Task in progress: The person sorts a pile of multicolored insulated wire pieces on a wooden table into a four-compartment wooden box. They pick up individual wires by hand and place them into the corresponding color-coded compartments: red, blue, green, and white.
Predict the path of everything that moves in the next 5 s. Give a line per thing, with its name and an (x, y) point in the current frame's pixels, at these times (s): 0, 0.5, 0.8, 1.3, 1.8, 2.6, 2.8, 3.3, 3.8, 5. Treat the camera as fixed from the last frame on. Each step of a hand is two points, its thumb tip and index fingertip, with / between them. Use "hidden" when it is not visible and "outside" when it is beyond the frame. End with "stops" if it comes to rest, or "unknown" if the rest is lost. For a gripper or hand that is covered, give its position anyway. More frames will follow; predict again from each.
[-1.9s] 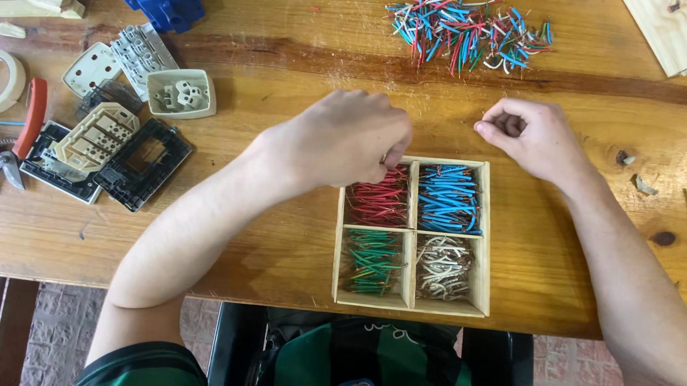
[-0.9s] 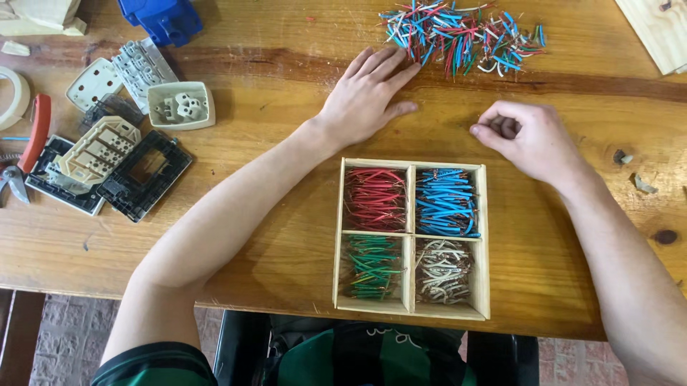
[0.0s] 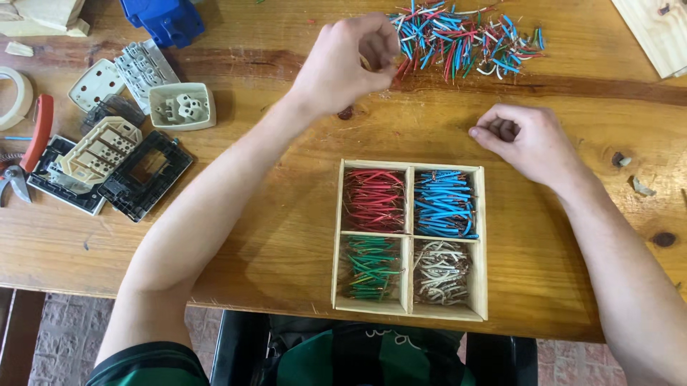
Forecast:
red wire piece: (395, 73) (385, 167) (374, 173) hidden hidden hidden hidden hidden hidden hidden
short red wire piece: hidden hidden hidden hidden hidden hidden (454, 73) (390, 136) hidden hidden
red wire piece: (448, 70) (448, 70) (448, 70) (448, 70) (448, 70) (448, 70) (448, 70) (448, 70) (448, 70) (422, 126)
left hand: (386, 66)/(384, 59) (381, 169)/(389, 163) (362, 169)/(371, 171) (373, 177)/(378, 165) (401, 112)/(377, 113) (365, 85)/(333, 114) (364, 84)/(329, 112) (363, 75)/(328, 106) stops
right hand: (470, 133)/(479, 137) (470, 132)/(479, 136) (470, 133)/(479, 136) (471, 133)/(480, 137) (470, 133)/(479, 136) (433, 73)/(447, 78) (454, 78)/(460, 83) (431, 148)/(428, 143) (417, 142)/(417, 140) (421, 125)/(420, 124)

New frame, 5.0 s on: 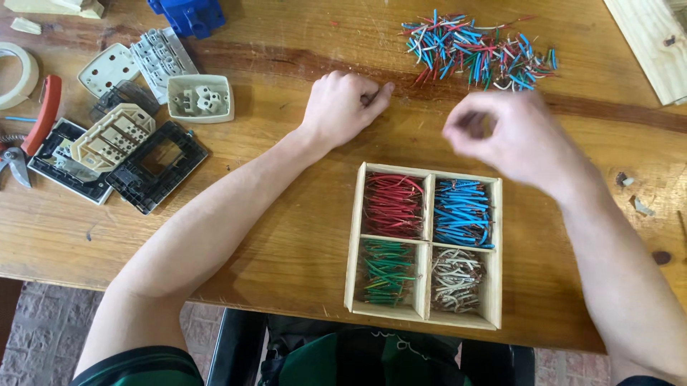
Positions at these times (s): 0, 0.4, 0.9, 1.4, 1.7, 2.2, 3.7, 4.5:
red wire piece: (447, 135) (400, 223) hidden hidden hidden hidden hidden hidden
green wire piece: (470, 77) (470, 77) (470, 77) (472, 86) (471, 98) (405, 201) hidden hidden
red wire piece: (427, 77) (427, 77) (427, 77) (427, 77) (427, 77) (427, 77) (431, 84) (414, 181)
right hand: (451, 134)/(451, 132) (405, 220)/(405, 215) (479, 99)/(475, 90) (480, 95)/(470, 90) (474, 105)/(479, 107) (427, 206)/(412, 184) (431, 105)/(428, 92) (414, 167)/(415, 166)

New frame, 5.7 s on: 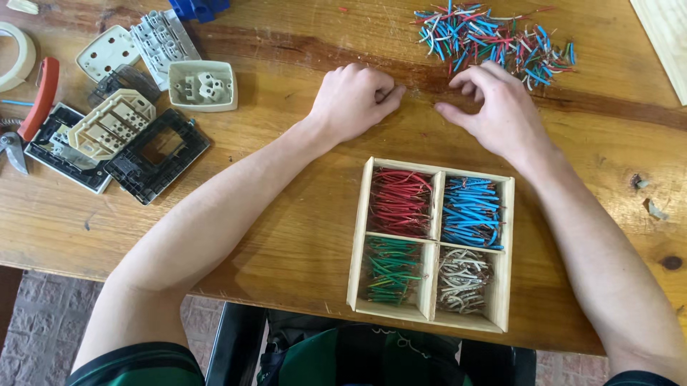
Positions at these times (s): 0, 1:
right hand: (444, 103)/(455, 87) (433, 157)/(426, 148)

